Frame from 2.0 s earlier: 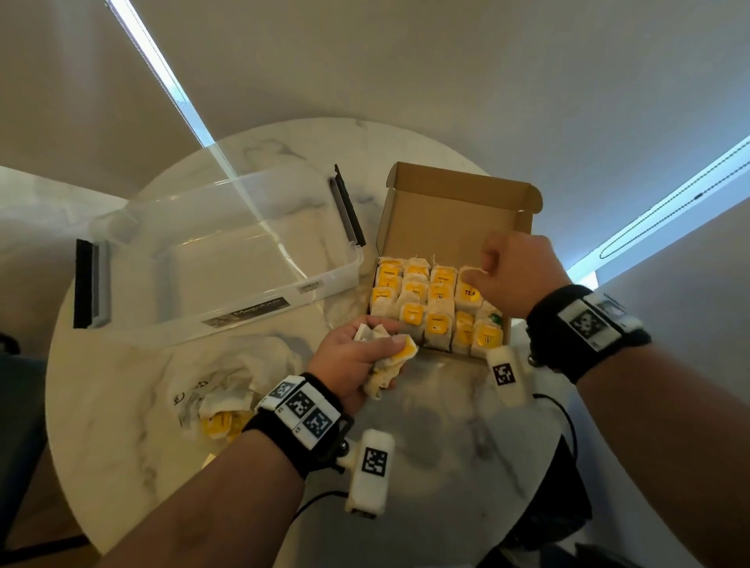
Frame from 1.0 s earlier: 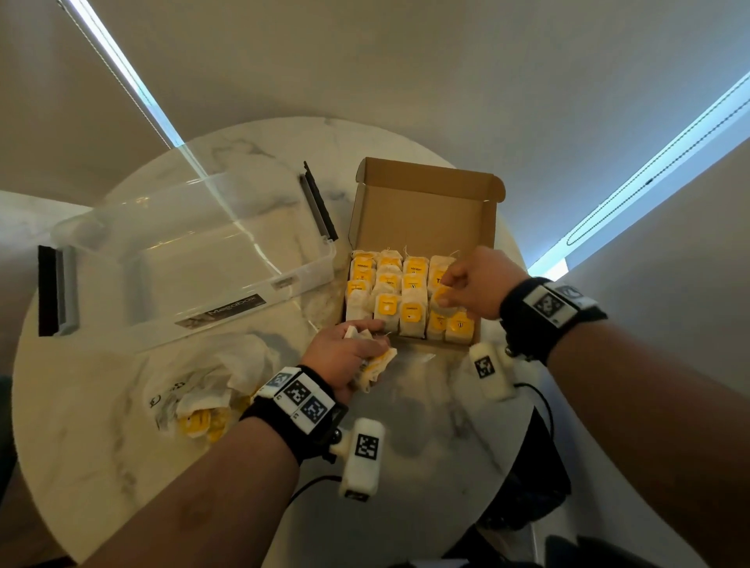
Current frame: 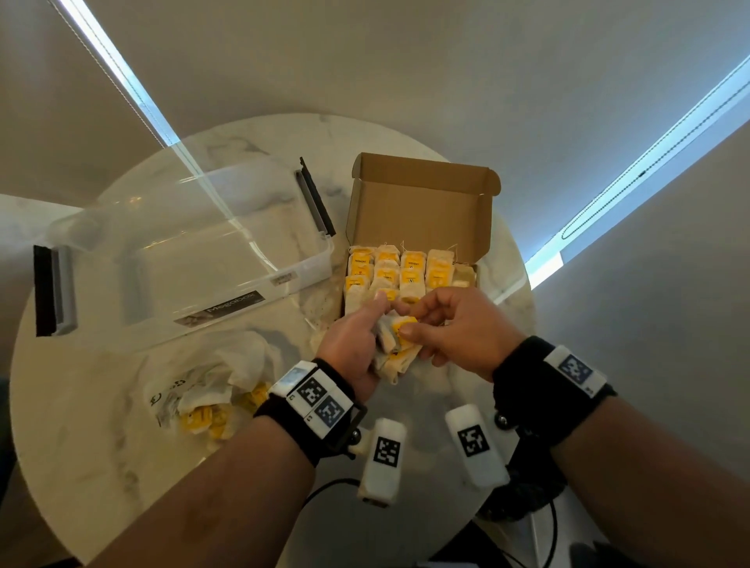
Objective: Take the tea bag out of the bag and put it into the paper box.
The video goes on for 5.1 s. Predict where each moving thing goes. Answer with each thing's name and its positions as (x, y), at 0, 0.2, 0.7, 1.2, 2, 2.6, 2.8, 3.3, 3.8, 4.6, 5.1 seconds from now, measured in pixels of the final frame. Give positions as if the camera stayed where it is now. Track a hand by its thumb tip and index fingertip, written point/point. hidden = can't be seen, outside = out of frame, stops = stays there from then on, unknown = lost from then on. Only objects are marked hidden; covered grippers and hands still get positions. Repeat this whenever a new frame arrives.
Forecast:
bunch of tea bags: (393, 350) (396, 363) (391, 368) (387, 356) (376, 344) (394, 345) (395, 349) (393, 363) (386, 354) (387, 323) (369, 339)
tea bag with yellow tag: (403, 329) (407, 340) (407, 347) (455, 300) (437, 288) stops
tea bag with yellow tag: hidden hidden hidden hidden hidden (404, 340) (408, 341) (423, 351) (406, 342) (411, 348) (459, 319)
left hand: (382, 292)/(409, 312) (396, 320)/(414, 332) (396, 332)/(425, 334) (382, 344)/(396, 332) (372, 333)/(386, 318) (404, 320)/(408, 316) (393, 310)/(405, 308) (413, 329)/(426, 324) (402, 322)/(422, 316) (390, 303)/(400, 292) (372, 322)/(368, 311)
right hand: (400, 331)/(412, 324) (415, 335)/(417, 325) (408, 362)/(393, 337) (453, 307)/(464, 297) (432, 278)/(461, 279) (411, 343)/(418, 334) (405, 359)/(417, 343) (430, 332)/(425, 330) (412, 365)/(427, 339) (404, 356)/(413, 342) (453, 324)/(457, 318)

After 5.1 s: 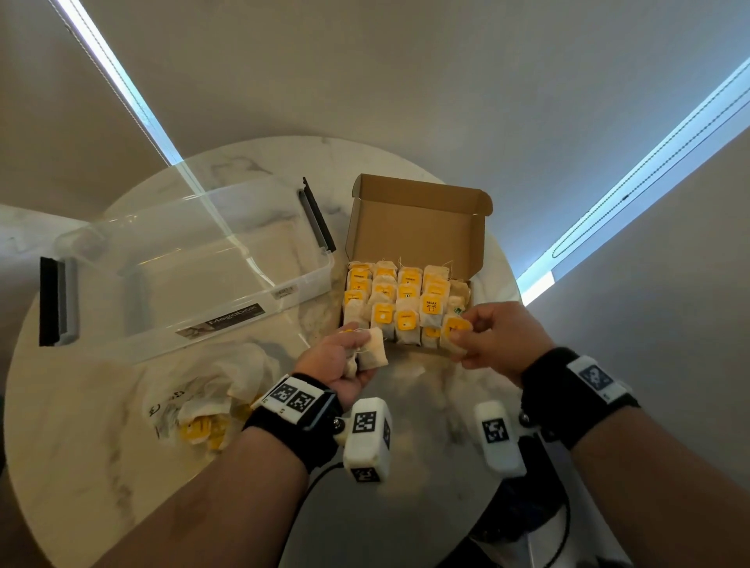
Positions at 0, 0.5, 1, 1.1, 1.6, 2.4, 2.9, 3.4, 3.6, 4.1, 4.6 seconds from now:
bunch of tea bags: (367, 351) (363, 351) (379, 349) (382, 352) (361, 353) (364, 351) (388, 365) (386, 356) (397, 366) (411, 369) (402, 376)
tea bag with yellow tag: (455, 331) (432, 321) (432, 322) (432, 322) (431, 322) hidden hidden hidden hidden hidden hidden
tea bag with yellow tag: hidden hidden (408, 346) (414, 348) (460, 337) (434, 326) hidden hidden hidden hidden (435, 328)
tea bag with yellow tag: hidden hidden hidden hidden hidden hidden hidden (420, 336) (418, 344) (421, 335) (497, 278)
left hand: (370, 335)/(366, 324) (370, 336)/(366, 327) (403, 332)/(403, 321) (409, 338)/(407, 324) (380, 337)/(376, 331) (372, 329)/(387, 317) (392, 340)/(410, 334) (383, 337)/(400, 332) (410, 331)/(416, 332) (424, 365)/(421, 336) (410, 367)/(411, 350)
right hand: (448, 337)/(452, 331) (427, 324)/(451, 320) (414, 331)/(418, 324) (419, 334)/(418, 326) (465, 330)/(464, 331) (423, 315)/(445, 306) (402, 334)/(412, 340) (433, 322)/(431, 338) (429, 326)/(429, 340) (427, 333)/(426, 329) (494, 274)/(497, 274)

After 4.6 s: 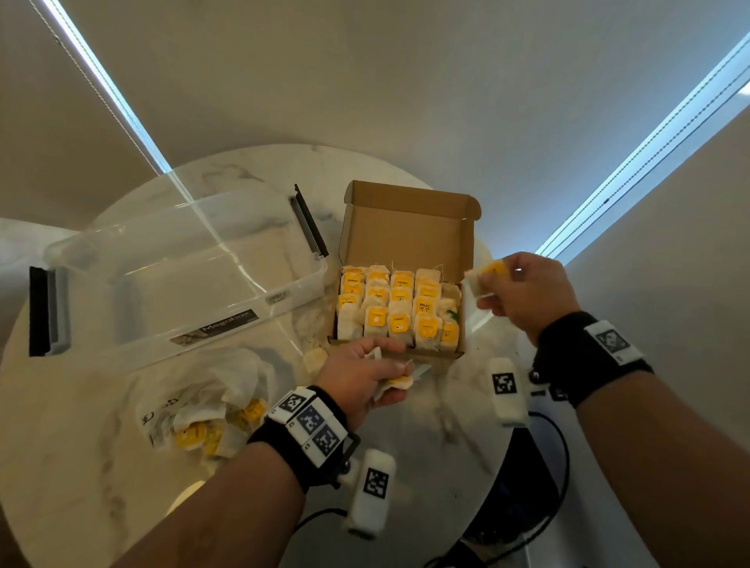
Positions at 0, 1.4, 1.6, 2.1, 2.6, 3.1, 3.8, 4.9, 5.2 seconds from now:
bunch of tea bags: (396, 377) (376, 339) (379, 348) hidden hidden hidden hidden hidden hidden
tea bag with yellow tag: (486, 279) (449, 287) (449, 287) (449, 287) hidden hidden hidden hidden hidden
tea bag with yellow tag: hidden (404, 346) (417, 342) (459, 312) (447, 290) stops
tea bag with yellow tag: hidden hidden hidden (357, 356) (353, 356) (380, 333) (397, 335) (407, 326) (419, 325)
left hand: (404, 367)/(404, 351) (400, 343)/(400, 320) (394, 346)/(399, 329) (368, 359)/(378, 338) (361, 359)/(369, 336) (388, 324)/(402, 313) (393, 341)/(406, 325) (402, 319)/(418, 319) (417, 328)/(432, 319)
right hand: (483, 275)/(486, 276) (413, 327)/(412, 332) (426, 322)/(426, 326) (456, 310)/(464, 298) (450, 292)/(459, 287) (392, 363)/(386, 332) (435, 309)/(434, 322) (422, 318)/(418, 316) (424, 325)/(420, 319)

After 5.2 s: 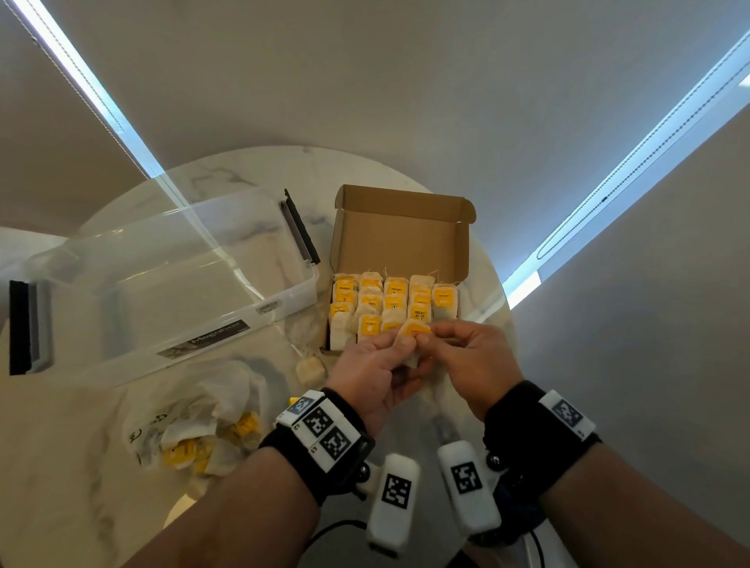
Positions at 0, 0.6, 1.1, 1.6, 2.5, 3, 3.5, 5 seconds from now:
plastic bag of tea bags: (195, 419) (195, 419) (195, 419) (193, 413) (173, 440) (173, 440) (173, 440) (193, 433)
tea bag with yellow tag: (414, 336) (445, 310) (445, 309) (441, 318) stops
tea bag with yellow tag: (311, 371) (311, 371) (311, 371) (311, 371) (311, 375) (312, 378) (393, 390) hidden
left hand: (412, 339)/(426, 330) (379, 355)/(375, 342) (380, 355)/(378, 343) (238, 433)/(211, 459) (136, 408)/(108, 395) (267, 400)/(263, 367) (387, 391)/(384, 392) (164, 418)/(198, 433)
right hand: (418, 336)/(415, 330) (446, 302)/(455, 299) (437, 316)/(443, 314) (302, 390)/(317, 387) (295, 395)/(304, 370) (308, 384)/(299, 378) (380, 402)/(387, 403) (223, 385)/(230, 400)

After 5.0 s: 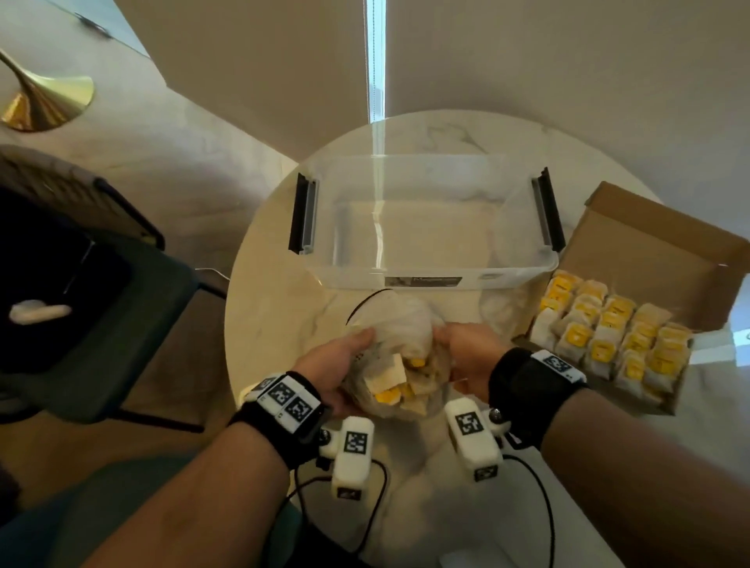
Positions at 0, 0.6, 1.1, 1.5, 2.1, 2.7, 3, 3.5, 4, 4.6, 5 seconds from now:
plastic bag of tea bags: (396, 356) (401, 345) (401, 337) (399, 330) (376, 343) (362, 332) stops
bunch of tea bags: hidden (428, 368) (432, 353) (423, 342) (460, 350) (554, 368) (579, 374) (536, 387) (540, 337) (491, 351) (517, 365)
left hand: (376, 332)/(390, 357) (360, 319)/(388, 344) (364, 322)/(399, 341) (382, 318)/(403, 340) (348, 323)/(360, 349) (480, 380)/(462, 338) (581, 439)/(573, 353) (565, 384)/(591, 352) (575, 331)/(594, 294) (505, 320)/(530, 326) (544, 352)/(557, 354)
right hand: (429, 328)/(424, 342) (439, 328)/(449, 331) (434, 344)/(443, 362) (408, 335)/(413, 343) (474, 343)/(468, 344) (568, 368)/(548, 360) (597, 376)/(571, 364) (601, 347)/(598, 345) (637, 311)/(492, 356) (642, 337)/(632, 361) outside/(739, 338)

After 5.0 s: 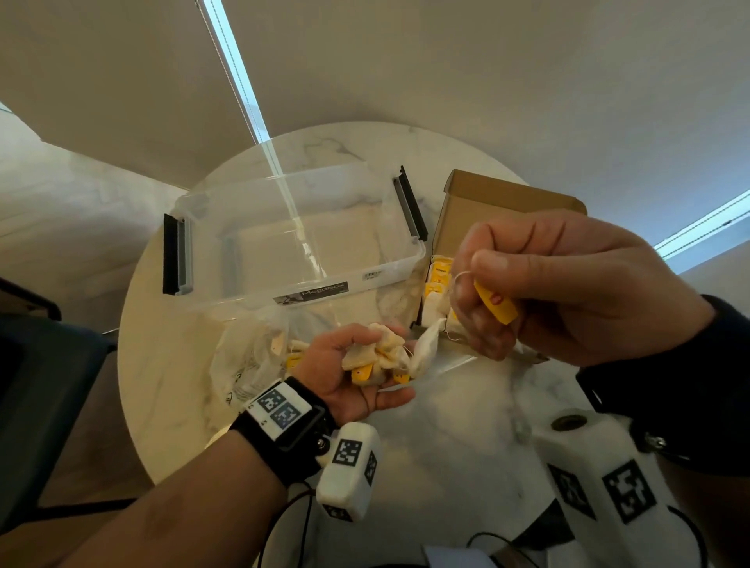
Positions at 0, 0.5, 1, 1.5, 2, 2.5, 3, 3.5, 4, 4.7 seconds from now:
bunch of tea bags: (376, 356) (434, 366) (414, 354) (414, 376) (450, 360) (450, 353) (448, 353) (447, 352) (458, 327) (448, 333)
tea bag with yellow tag: (425, 348) (484, 357) (462, 340) (456, 378) (542, 349) (534, 333) (539, 340) (531, 335) hidden hidden
left hand: (392, 339)/(413, 336) (476, 370)/(470, 345) (444, 332)/(456, 333) (443, 360)/(450, 373) (463, 344)/(480, 345) (456, 334)/(473, 336) (455, 335)/(472, 338) (453, 332)/(470, 337) (453, 291)/(484, 308) (455, 303)/(472, 309)
right hand: (477, 265)/(460, 299) (448, 288)/(426, 294) (479, 309)/(460, 305) (452, 368)/(457, 362) (545, 341)/(551, 341) (533, 322)/(535, 316) (541, 325)/(537, 323) (534, 324)/(536, 319) (455, 343)/(470, 313) (486, 301)/(471, 306)

